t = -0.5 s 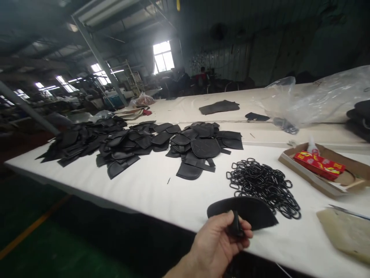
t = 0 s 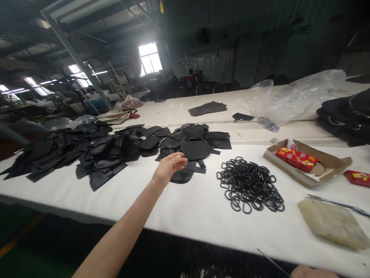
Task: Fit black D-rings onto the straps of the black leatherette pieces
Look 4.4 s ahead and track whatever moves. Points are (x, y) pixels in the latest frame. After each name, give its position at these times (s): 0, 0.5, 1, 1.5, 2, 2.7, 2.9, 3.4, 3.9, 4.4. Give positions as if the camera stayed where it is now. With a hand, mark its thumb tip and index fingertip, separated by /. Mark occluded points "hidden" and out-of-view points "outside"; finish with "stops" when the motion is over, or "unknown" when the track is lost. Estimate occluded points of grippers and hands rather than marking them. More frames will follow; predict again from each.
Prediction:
white-handled awl: hidden hidden (241, 216) (236, 207) (255, 230) (247, 238) (256, 240) (268, 231) (268, 268) outside
black leatherette piece with strap: (185, 171) (185, 171) (216, 229) (216, 230) (229, 239) (228, 239) (233, 241) (236, 235) (235, 217) (240, 226)
black D-ring: (181, 187) (147, 157) stops
black D-ring: hidden hidden hidden hidden (246, 199) (235, 208) (236, 211) (241, 216) (240, 225) hidden
left hand: (179, 154)/(181, 155) (201, 175)/(201, 174) (225, 197)/(221, 203) (222, 199)/(221, 200) (237, 207)/(236, 210) (236, 210)/(232, 196) (234, 208)/(234, 204) (237, 210)/(236, 206) (235, 211)/(247, 234) (241, 221)/(249, 235)

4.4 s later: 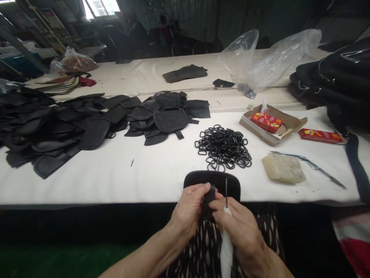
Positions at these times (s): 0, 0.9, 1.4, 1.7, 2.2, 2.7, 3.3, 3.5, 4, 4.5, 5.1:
white-handled awl: (227, 239) (228, 216) (226, 214) (224, 216) (247, 201) (247, 210) (249, 205) (252, 205) (233, 233) (235, 233) outside
black leatherette piece with strap: (212, 188) (212, 189) (211, 188) (212, 188) (213, 187) (216, 190) (217, 185) (218, 184) (220, 181) (219, 181) (222, 177)
black D-ring: hidden hidden hidden hidden (213, 209) (212, 212) (216, 201) (217, 202) (218, 200) (217, 200) (218, 190)
left hand: (213, 183)/(220, 193) (217, 194)/(219, 205) (216, 194)/(218, 203) (216, 191)/(217, 202) (215, 188)/(221, 195) (216, 192)/(221, 196) (217, 186)/(221, 190) (218, 185)/(222, 190) (217, 185)/(217, 188) (218, 184)/(219, 188) (224, 178)/(226, 181)
right hand: (220, 215)/(212, 224) (221, 198)/(223, 204) (221, 198)/(221, 204) (219, 199)/(220, 206) (239, 185)/(243, 190) (237, 188)/(242, 193) (238, 182)/(244, 189) (242, 185)/(246, 191) (227, 208)/(225, 215) (225, 208)/(228, 217) (329, 201)/(308, 198)

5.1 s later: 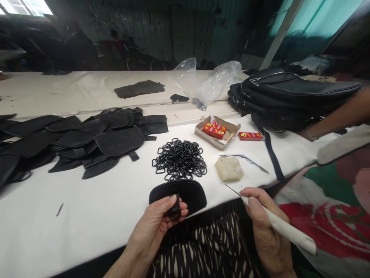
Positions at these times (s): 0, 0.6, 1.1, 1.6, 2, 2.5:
white-handled awl: (276, 222) (258, 187) (273, 214) (226, 217) (219, 216) (229, 234)
right hand: (250, 198)/(242, 198) (241, 173)/(241, 182) (242, 192)/(241, 199) (204, 204)/(202, 210) (198, 204)/(197, 212) (203, 228)/(202, 226)

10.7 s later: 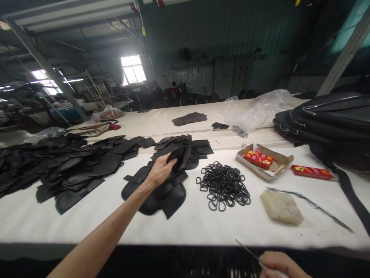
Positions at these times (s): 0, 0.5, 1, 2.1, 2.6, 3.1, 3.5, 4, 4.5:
white-handled awl: hidden (248, 232) (241, 252) (212, 209) (235, 222) (226, 229) (223, 234) (222, 242) (220, 240)
black leatherette piece with strap: (180, 154) (211, 231) (213, 240) (204, 241) (217, 241) (213, 241) (211, 237) (209, 241) (207, 240)
black D-ring: hidden hidden hidden hidden (225, 204) (216, 210) (215, 210) (215, 216) (212, 216)
left hand: (177, 160)/(181, 160) (199, 229)/(204, 220) (213, 220)/(219, 222) (199, 213)/(198, 227) (215, 215)/(217, 223) (216, 215)/(219, 227) (214, 212)/(219, 219) (216, 219)/(217, 210) (213, 218)/(215, 212)

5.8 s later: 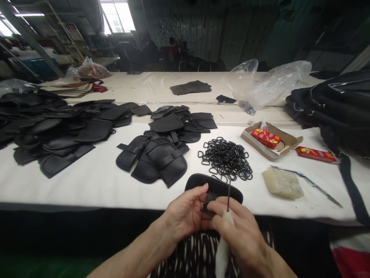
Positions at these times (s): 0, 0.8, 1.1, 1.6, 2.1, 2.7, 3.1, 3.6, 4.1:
white-handled awl: (240, 208) (236, 241) (235, 246) (271, 259) (233, 217) (231, 222) (232, 221) (231, 220) (235, 220)
black leatherette piece with strap: (213, 193) (214, 193) (216, 193) (230, 222) (217, 191) (219, 194) stops
black D-ring: hidden (215, 212) (221, 227) (237, 264) hidden hidden hidden hidden hidden
left hand: (207, 185)/(216, 200) (215, 193)/(219, 197) (217, 203)/(217, 203) (237, 235)/(239, 247) (223, 192)/(226, 201) (217, 191)/(226, 202) (225, 200)/(226, 213) (224, 199)/(225, 214) (224, 201)/(223, 217)

